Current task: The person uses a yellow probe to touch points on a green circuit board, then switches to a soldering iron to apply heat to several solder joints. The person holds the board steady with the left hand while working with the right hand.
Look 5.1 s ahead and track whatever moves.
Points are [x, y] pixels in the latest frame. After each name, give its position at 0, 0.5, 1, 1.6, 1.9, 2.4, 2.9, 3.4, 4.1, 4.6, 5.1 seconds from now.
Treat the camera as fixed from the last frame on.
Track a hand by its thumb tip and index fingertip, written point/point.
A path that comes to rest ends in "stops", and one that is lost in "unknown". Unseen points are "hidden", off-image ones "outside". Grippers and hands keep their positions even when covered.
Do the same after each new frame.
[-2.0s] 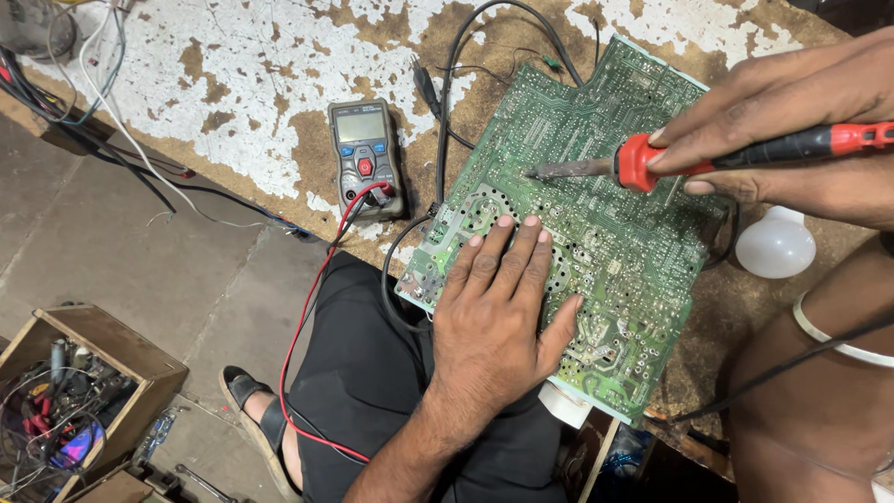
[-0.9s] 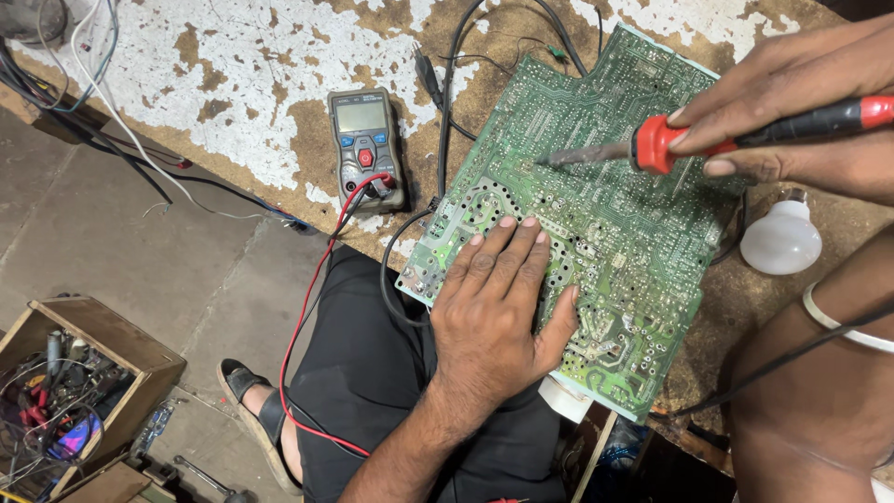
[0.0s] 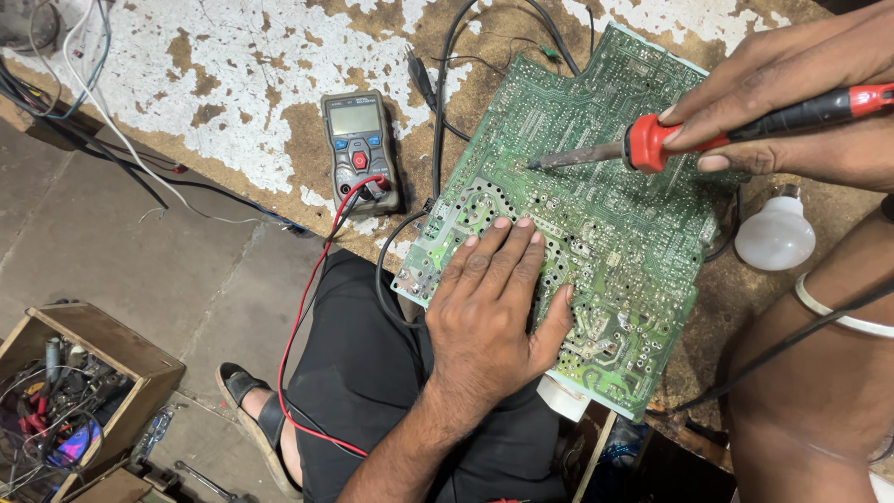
red and black soldering iron: [707, 134] [704, 135] [705, 125] [707, 103] [711, 110] [709, 102] [710, 100] [714, 94] [713, 95] [711, 97] [706, 82]
right hand: [706, 167]/[668, 137] [700, 167]/[666, 140] [712, 152]/[680, 130] [704, 127]/[692, 99] [711, 134]/[693, 108] [702, 121]/[686, 89] [701, 113]/[688, 85] [702, 108]/[689, 85] [703, 107]/[689, 82] [704, 109]/[686, 86] [707, 80]/[682, 65]

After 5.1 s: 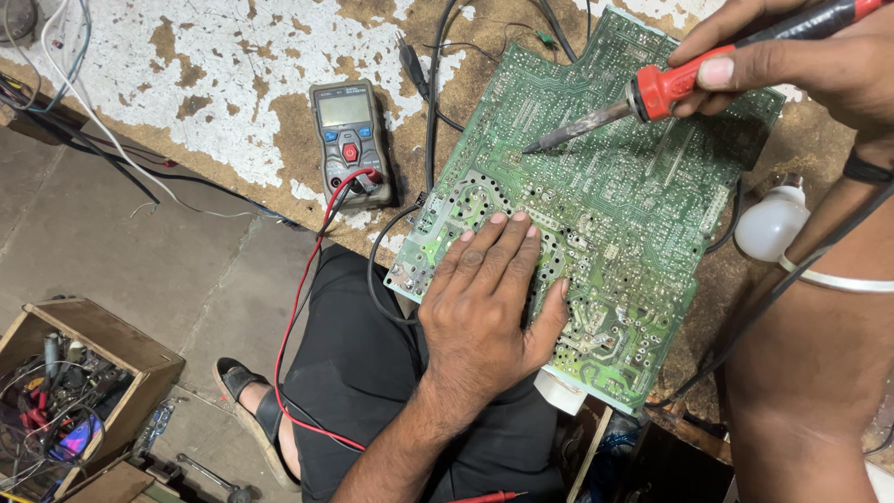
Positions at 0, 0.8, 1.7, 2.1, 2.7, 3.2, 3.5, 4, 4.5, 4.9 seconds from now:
red and black soldering iron: [707, 68] [709, 79] [713, 105] [718, 93] [712, 94] [711, 91] [710, 92] [711, 92] [708, 97] [710, 90]
right hand: [708, 66]/[682, 51] [703, 88]/[684, 67] [709, 131]/[684, 95] [711, 121]/[690, 84] [697, 121]/[678, 83] [700, 117]/[681, 81] [697, 117]/[679, 83] [703, 115]/[682, 81] [698, 121]/[677, 90] [698, 116]/[679, 81]

